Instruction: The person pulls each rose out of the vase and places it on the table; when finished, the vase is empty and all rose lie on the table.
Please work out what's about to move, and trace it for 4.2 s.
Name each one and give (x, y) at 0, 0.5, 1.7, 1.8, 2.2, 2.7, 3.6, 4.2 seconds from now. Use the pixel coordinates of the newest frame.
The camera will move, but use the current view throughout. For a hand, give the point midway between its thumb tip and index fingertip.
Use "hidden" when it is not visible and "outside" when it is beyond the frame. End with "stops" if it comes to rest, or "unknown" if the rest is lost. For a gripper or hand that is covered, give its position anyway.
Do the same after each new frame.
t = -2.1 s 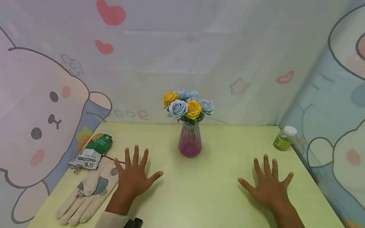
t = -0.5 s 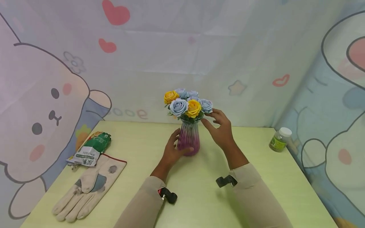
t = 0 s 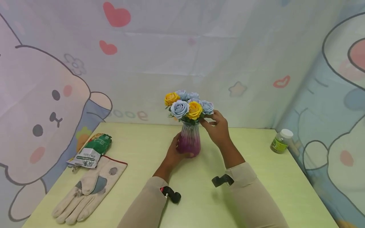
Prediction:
light blue rose: (208, 108) (207, 108) (216, 99) (217, 98) (221, 95) (227, 95) (255, 100) (264, 113)
right hand: (199, 116) (198, 115) (204, 111) (204, 111) (205, 112) (202, 112) (217, 109) (231, 111)

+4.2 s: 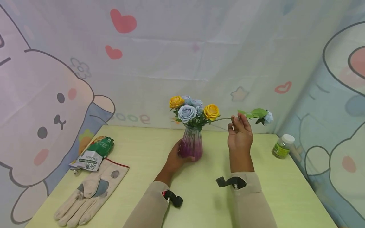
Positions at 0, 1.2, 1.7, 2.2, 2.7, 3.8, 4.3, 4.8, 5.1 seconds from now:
light blue rose: (267, 117) (247, 124) (226, 133) (219, 136) (214, 138) (211, 139) stops
right hand: (233, 115) (225, 138) (216, 151) (210, 152) (206, 152) (208, 144) (207, 128) (203, 124) (200, 125)

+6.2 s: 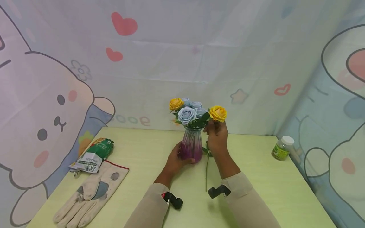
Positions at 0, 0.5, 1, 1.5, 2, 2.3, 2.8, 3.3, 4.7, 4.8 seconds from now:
yellow rose: (218, 113) (228, 108) (235, 106) (252, 106) (271, 115) (274, 121) (266, 128) (241, 127) (229, 143) (229, 143)
right hand: (207, 120) (214, 116) (207, 120) (216, 116) (233, 117) (240, 121) (240, 129) (225, 140) (217, 148) (214, 146)

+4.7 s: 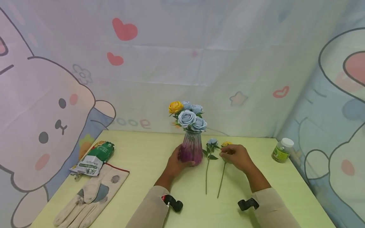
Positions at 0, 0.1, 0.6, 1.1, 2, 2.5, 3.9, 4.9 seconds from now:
light blue rose: (199, 125) (199, 125) (199, 125) (199, 125) (208, 114) (212, 114) (229, 102) (267, 122)
right hand: (217, 150) (214, 148) (203, 135) (197, 127) (205, 120) (203, 118) (205, 119) (233, 120)

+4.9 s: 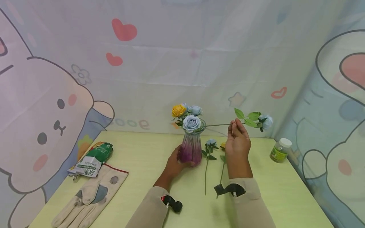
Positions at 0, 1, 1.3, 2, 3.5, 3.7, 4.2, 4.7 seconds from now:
light blue rose: (265, 122) (257, 127) (249, 130) (247, 144) (242, 149) stops
right hand: (231, 120) (233, 136) (231, 145) (236, 162) (238, 154) (233, 150) (216, 139) (203, 133)

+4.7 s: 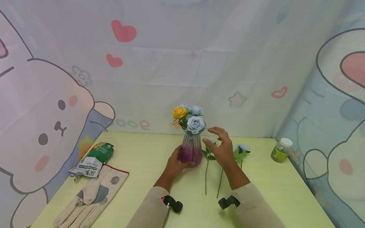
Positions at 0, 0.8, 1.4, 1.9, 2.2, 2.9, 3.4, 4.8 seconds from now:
light blue rose: (195, 125) (195, 125) (202, 121) (208, 117) (213, 112) (219, 111) (225, 100) (260, 103)
right hand: (203, 133) (193, 129) (194, 127) (201, 121) (205, 116) (204, 120) (205, 122) (222, 118)

